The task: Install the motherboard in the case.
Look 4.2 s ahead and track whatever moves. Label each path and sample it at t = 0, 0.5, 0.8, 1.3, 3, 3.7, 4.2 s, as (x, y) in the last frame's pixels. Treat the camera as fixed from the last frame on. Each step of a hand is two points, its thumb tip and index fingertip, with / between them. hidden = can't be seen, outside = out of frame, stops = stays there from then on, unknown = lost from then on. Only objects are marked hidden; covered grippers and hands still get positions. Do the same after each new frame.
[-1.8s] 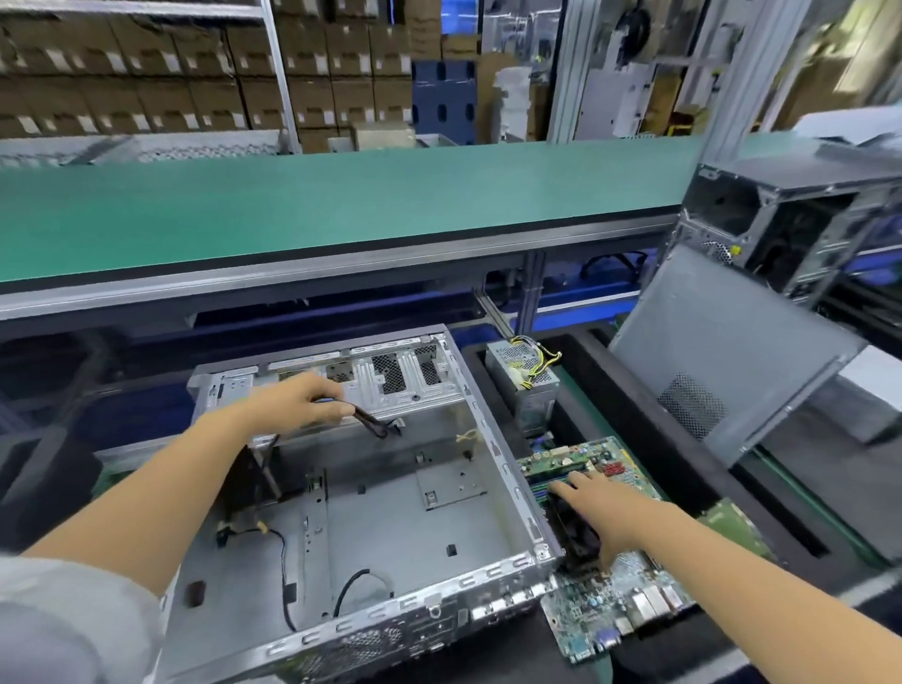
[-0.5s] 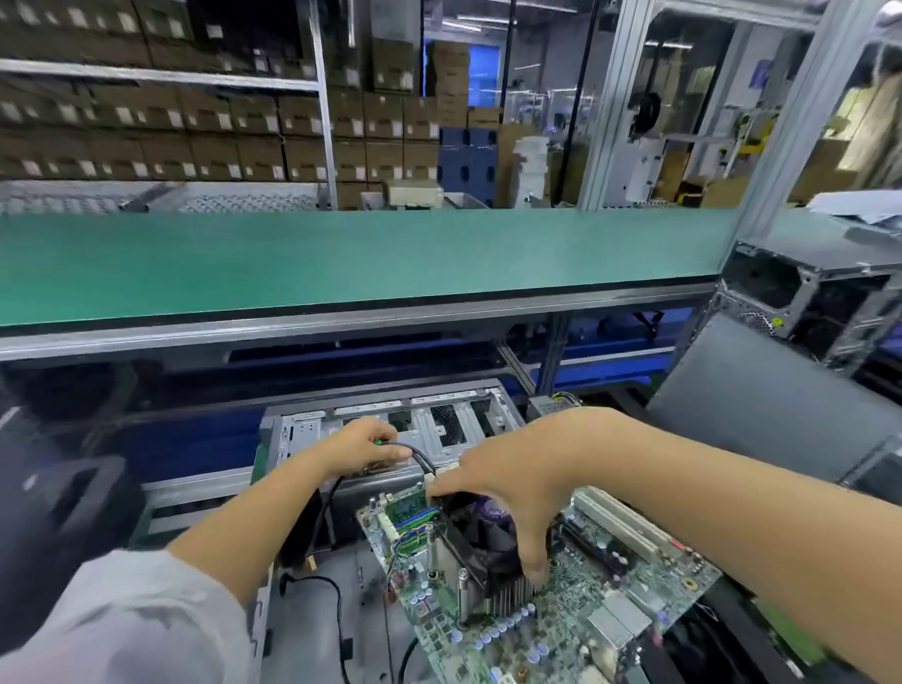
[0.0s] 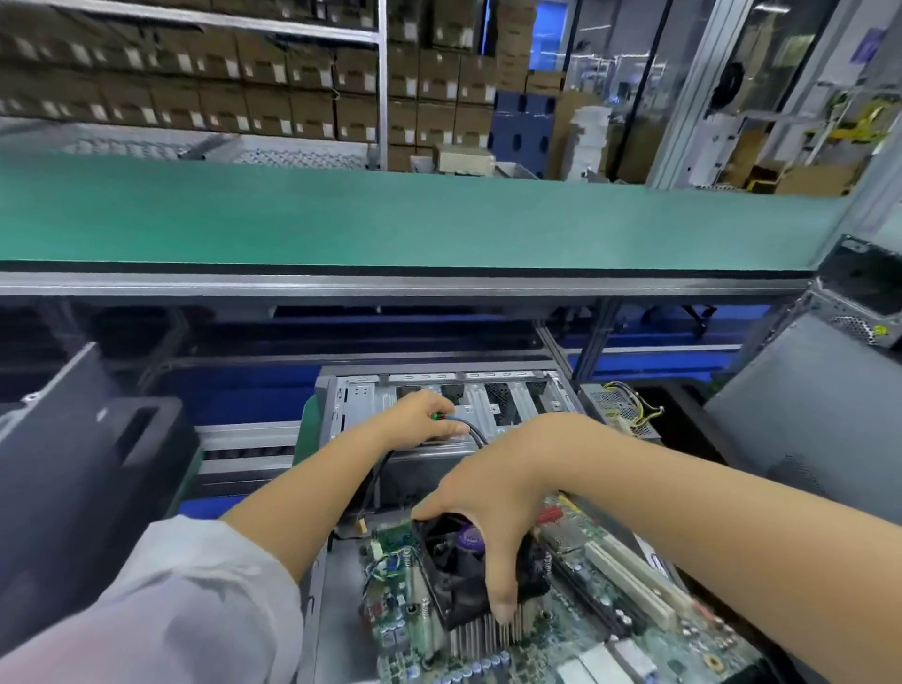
green motherboard with CPU cooler: hidden (493, 568) (481, 558) (494, 560) (485, 553) stops
black cable bundle with green and yellow connectors: (465, 424) (462, 422) (469, 430) (486, 485) stops
black port cable with white label: (484, 637) (484, 637) (484, 637) (484, 637) (442, 621) (441, 628) (450, 625)
thin black cable: (347, 534) (347, 534) (347, 534) (347, 534) (375, 560) (367, 546) (379, 540)
left hand: (466, 426)/(432, 425) (466, 428)/(433, 430) (467, 429)/(433, 433) (460, 544)/(426, 568) (453, 626)/(423, 668) (455, 579)/(418, 603) (443, 625)/(455, 619)

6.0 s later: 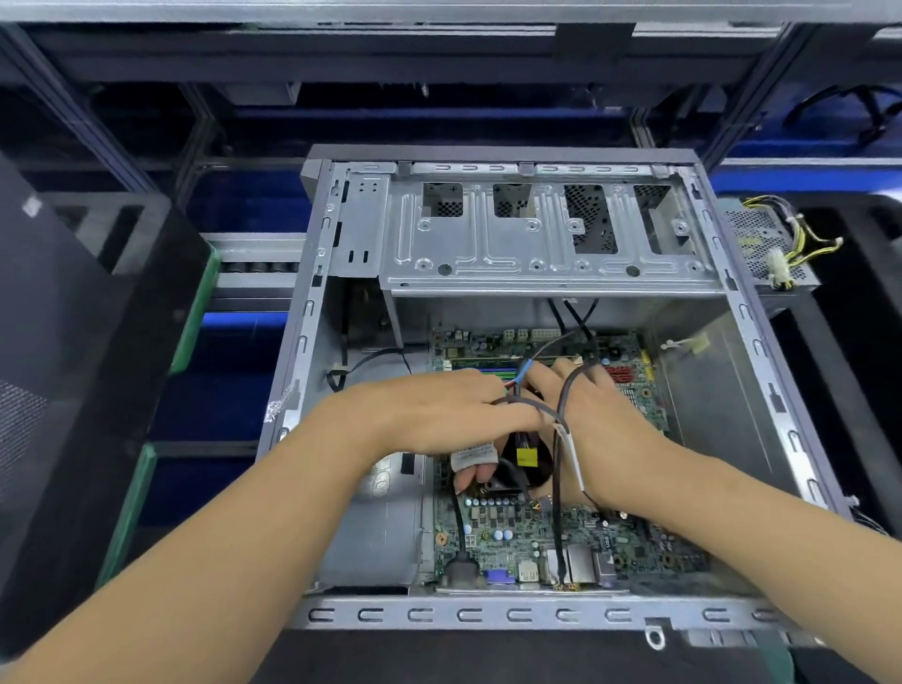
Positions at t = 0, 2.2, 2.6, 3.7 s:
green motherboard with CPU cooler: (550, 465) (568, 466) stops
thin black cable: (395, 353) (384, 370) stops
left hand: (549, 410)/(482, 458) (501, 489)/(518, 405) (505, 476)/(517, 403) (526, 494)/(490, 404)
right hand: (549, 453)/(507, 390) (514, 517)/(528, 513) (529, 497)/(546, 495) (550, 494)/(526, 396)

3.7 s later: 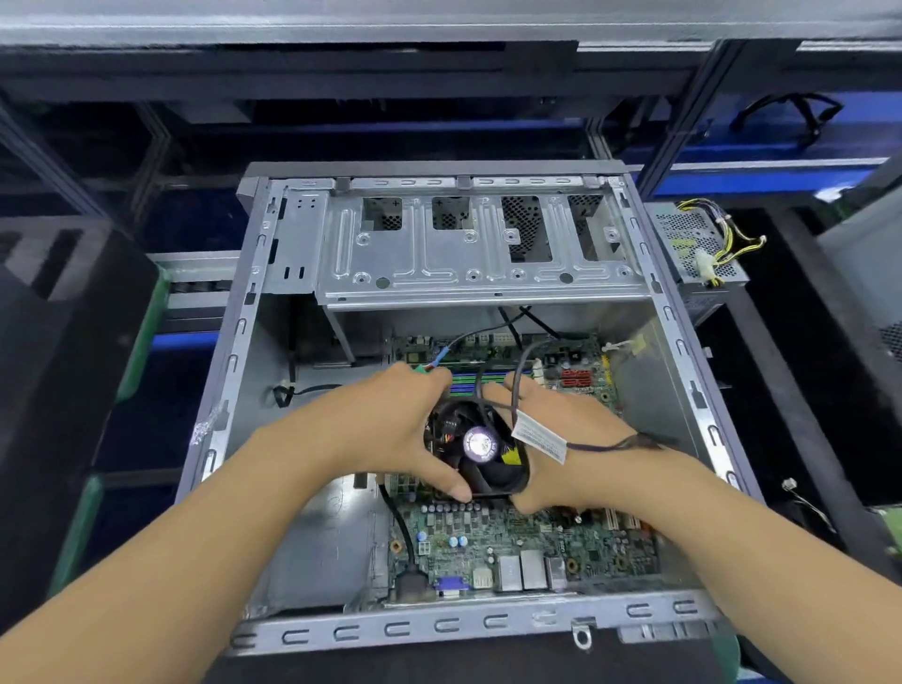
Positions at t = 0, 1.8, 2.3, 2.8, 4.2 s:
black cable bundle with green and yellow connectors: (493, 350) (493, 350) (493, 350) (493, 350) (446, 355)
left hand: (467, 499)/(433, 412) (454, 518)/(444, 425) (451, 519)/(435, 427) (465, 500)/(452, 431) (421, 341)/(416, 366)

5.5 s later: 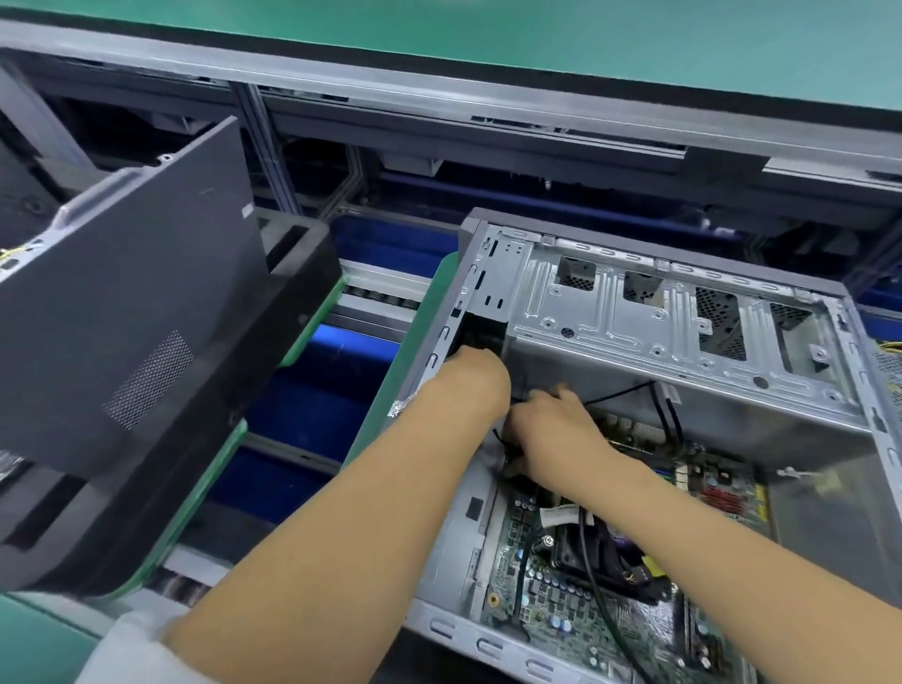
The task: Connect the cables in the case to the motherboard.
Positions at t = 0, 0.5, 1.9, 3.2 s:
black cable bundle with green and yellow connectors: (613, 398) (644, 397) (626, 397) (599, 405)
right hand: (509, 445)/(512, 441) (545, 450)/(551, 453) (528, 453)/(529, 452) (540, 455)/(529, 466)

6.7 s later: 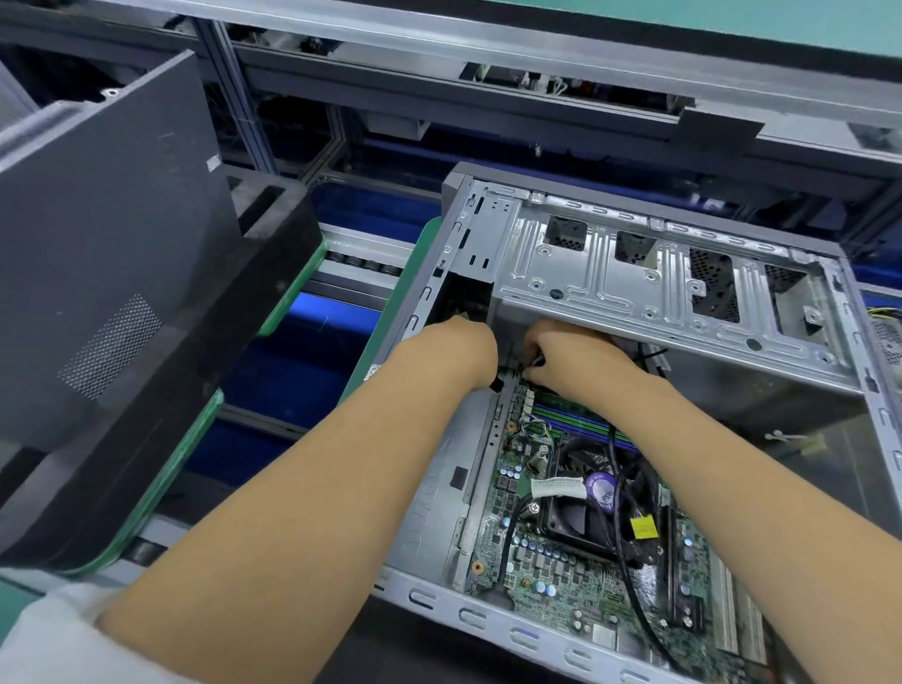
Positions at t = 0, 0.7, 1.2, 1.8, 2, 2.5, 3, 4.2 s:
black cable bundle with green and yellow connectors: (538, 360) (522, 370) (523, 367) (549, 348) (550, 353) (548, 357) (552, 351) (537, 341)
right hand: (528, 365)/(530, 357) (531, 367)/(520, 358) (538, 369)/(528, 368) (528, 358)/(526, 340) (532, 362)/(528, 368) (536, 375)/(526, 376) (525, 367)/(522, 355) (514, 353)/(520, 339)

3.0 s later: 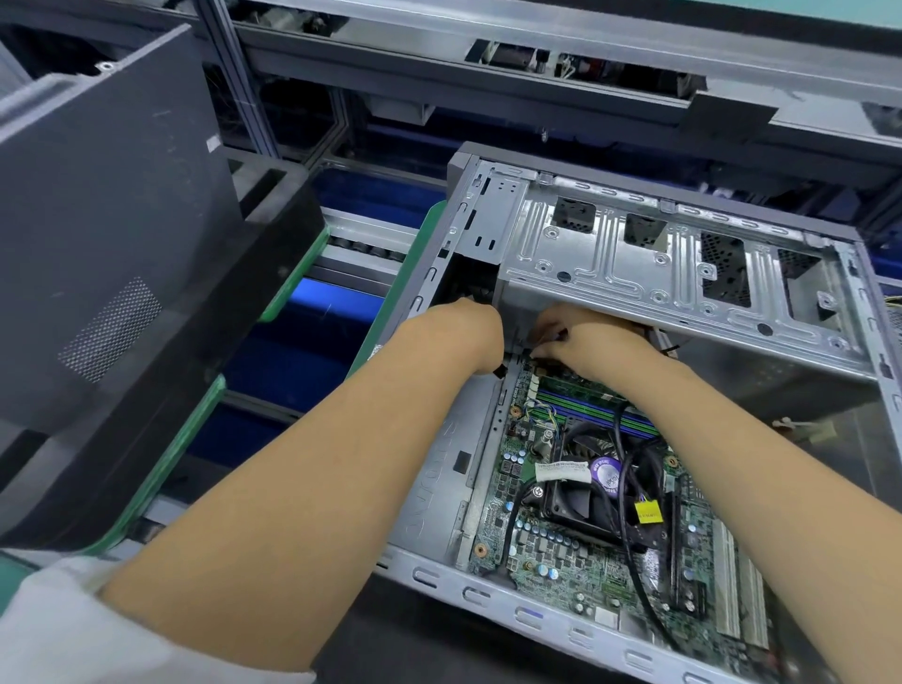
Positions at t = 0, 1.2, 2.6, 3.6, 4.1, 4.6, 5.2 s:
black cable bundle with green and yellow connectors: (557, 337) (542, 326) (544, 342) (534, 352) stops
right hand: (530, 353)/(527, 341) (519, 338)/(525, 324) (528, 354)/(528, 351) (524, 360)/(529, 352) (520, 365)/(521, 356) (520, 365)/(519, 353) (531, 355)/(523, 348)

